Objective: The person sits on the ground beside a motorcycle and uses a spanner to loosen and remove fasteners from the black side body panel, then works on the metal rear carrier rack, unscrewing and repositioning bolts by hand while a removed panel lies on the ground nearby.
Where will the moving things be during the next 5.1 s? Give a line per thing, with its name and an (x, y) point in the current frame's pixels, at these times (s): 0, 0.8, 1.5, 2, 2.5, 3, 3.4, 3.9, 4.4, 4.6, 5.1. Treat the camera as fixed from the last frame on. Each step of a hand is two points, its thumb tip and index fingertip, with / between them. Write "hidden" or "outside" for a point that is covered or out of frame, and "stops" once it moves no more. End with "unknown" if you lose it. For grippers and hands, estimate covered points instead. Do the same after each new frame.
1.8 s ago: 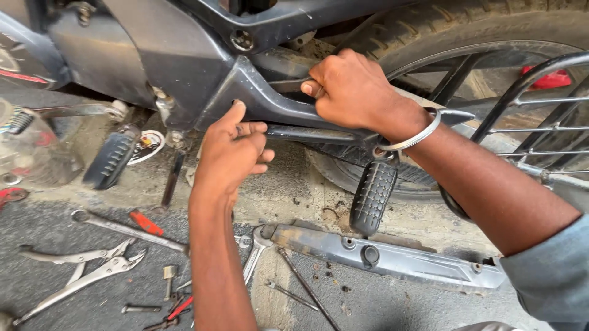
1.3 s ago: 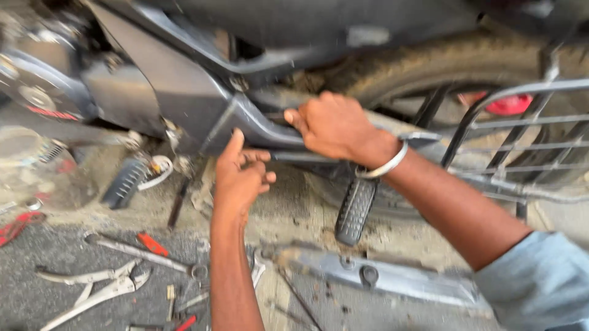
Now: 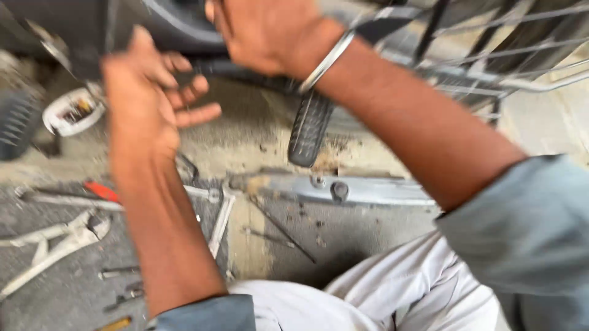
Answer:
small dark spanner: hidden (219, 16) (230, 17) outside (327, 255) (339, 258) (336, 253) (339, 252) (347, 251) stops
small metal bolt: hidden hidden hidden hidden hidden hidden hidden hidden (369, 251) (375, 261) (384, 263)
left hand: (150, 49)/(173, 55) (205, 84)/(167, 24) (196, 85)/(170, 34) (180, 89)/(174, 61) (222, 148)/(225, 144) (259, 236)/(262, 228) (323, 239)/(324, 229) (322, 239)/(322, 234) (365, 260)/(358, 251) (366, 269)/(359, 260) (378, 272)/(373, 261)

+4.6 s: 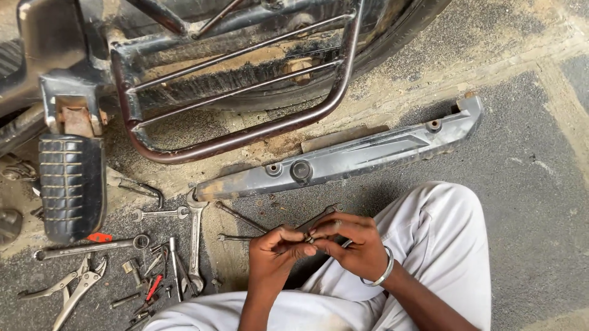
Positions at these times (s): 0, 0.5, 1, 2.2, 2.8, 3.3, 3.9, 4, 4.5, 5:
left hand: (310, 246)/(304, 238) (313, 249)/(311, 238) (313, 243)/(309, 232) (290, 15)/outside outside (320, 4)/outside (328, 2)/outside (328, 4)/outside outside (287, 0)/outside
right hand: (316, 243)/(315, 233) (319, 245)/(315, 235) (320, 237)/(314, 230) (326, 43)/(334, 25) (415, 34)/(420, 30) (455, 25)/(435, 21) (331, 46)/(345, 44) (327, 47)/(341, 41) (327, 45)/(338, 32) (326, 46)/(335, 38)

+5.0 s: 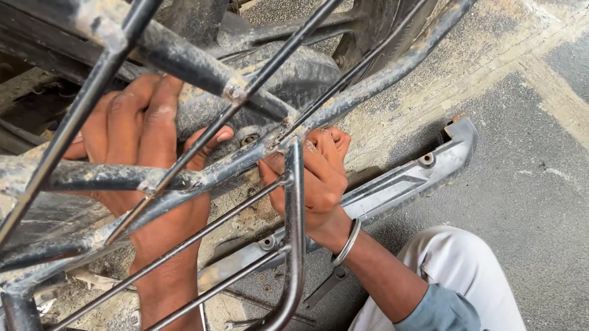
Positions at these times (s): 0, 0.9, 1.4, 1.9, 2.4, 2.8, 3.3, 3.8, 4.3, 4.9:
left hand: (195, 129)/(175, 90) (239, 134)/(181, 87) (230, 143)/(174, 88) (215, 125)/(165, 90) (228, 134)/(162, 85) (233, 137)/(162, 94) (227, 135)/(173, 104) (237, 138)/(169, 98) (245, 142)/(177, 95) (246, 134)/(176, 91)
right hand: (261, 161)/(267, 157) (256, 160)/(275, 164) (251, 153)/(256, 136) (251, 168)/(262, 152) (244, 157)/(252, 144) (245, 161)/(256, 151) (254, 172)/(267, 159) (250, 177)/(266, 155) (258, 168)/(275, 153) (257, 163)/(270, 157)

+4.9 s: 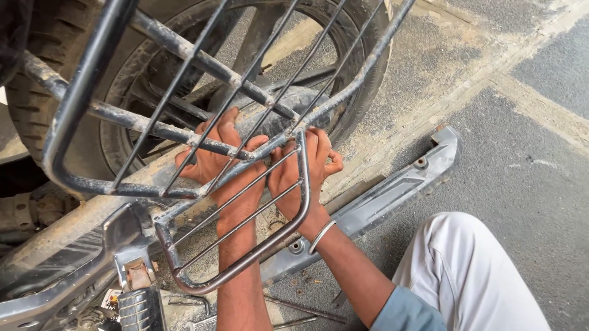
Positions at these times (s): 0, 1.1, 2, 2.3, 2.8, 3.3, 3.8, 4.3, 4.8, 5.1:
small metal bolt: hidden hidden hidden (264, 151) (259, 159) (252, 164) (254, 158) (260, 147) (268, 131) hidden
left hand: (270, 131)/(230, 110) (264, 129)/(230, 113) (257, 251)/(251, 234) (219, 236)/(206, 226) (221, 233)/(198, 220) (220, 235)/(195, 220) (219, 231)/(201, 216) (224, 226)/(207, 212) (267, 230)/(251, 211) (283, 243)/(279, 223)
right hand: (278, 153)/(286, 148) (275, 160)/(283, 155) (265, 155)/(277, 153) (267, 158)/(277, 150) (265, 162)/(265, 154) (258, 168)/(257, 162) (255, 160)/(264, 163) (262, 148)/(275, 148) (268, 130)/(278, 136) (255, 145)/(264, 146)

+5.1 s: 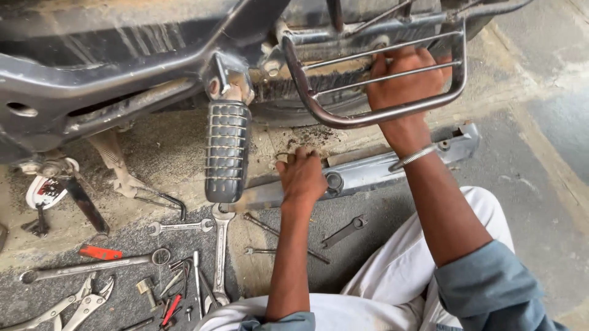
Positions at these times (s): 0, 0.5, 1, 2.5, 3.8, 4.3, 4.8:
left hand: (316, 181)/(314, 162) (322, 196)/(327, 169) (323, 195)/(327, 185) (320, 201)/(328, 195) (321, 197)/(327, 186) (326, 201)/(327, 184) (331, 225)/(332, 227)
right hand: (378, 57)/(385, 62) (379, 58)/(391, 66) (379, 58)/(388, 66) (371, 77)/(379, 71) (381, 61)/(381, 61) (379, 72)/(390, 74) (369, 165)/(378, 162)

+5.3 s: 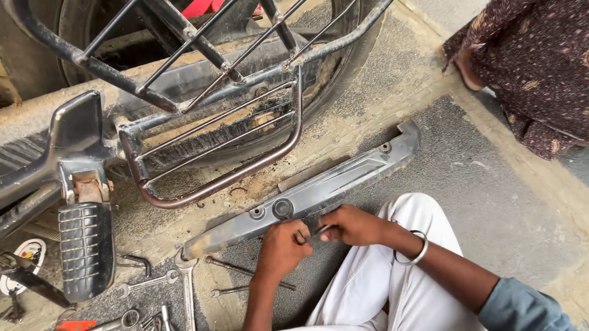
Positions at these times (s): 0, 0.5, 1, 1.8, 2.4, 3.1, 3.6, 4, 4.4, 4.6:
small dark spanner: (314, 233) (326, 95) (315, 49) (309, 9) (331, 12) (328, 58) (323, 53) (319, 72) (336, 55) (340, 45)
left hand: (309, 251)/(305, 242) (280, 220)/(241, 192) (280, 220)/(268, 200) (266, 95)/(259, 85) (271, 99)/(249, 102) (265, 94)/(253, 91) (268, 93)/(259, 88) stops
right hand: (324, 240)/(318, 232) (328, 102)/(320, 96) (314, 56)/(315, 51) (291, 41)/(303, 12) (300, 47)/(303, 26) (323, 72)/(328, 61) (320, 59)/(332, 47) (321, 83)/(326, 76) (336, 67)/(342, 62) (332, 66)/(336, 56)

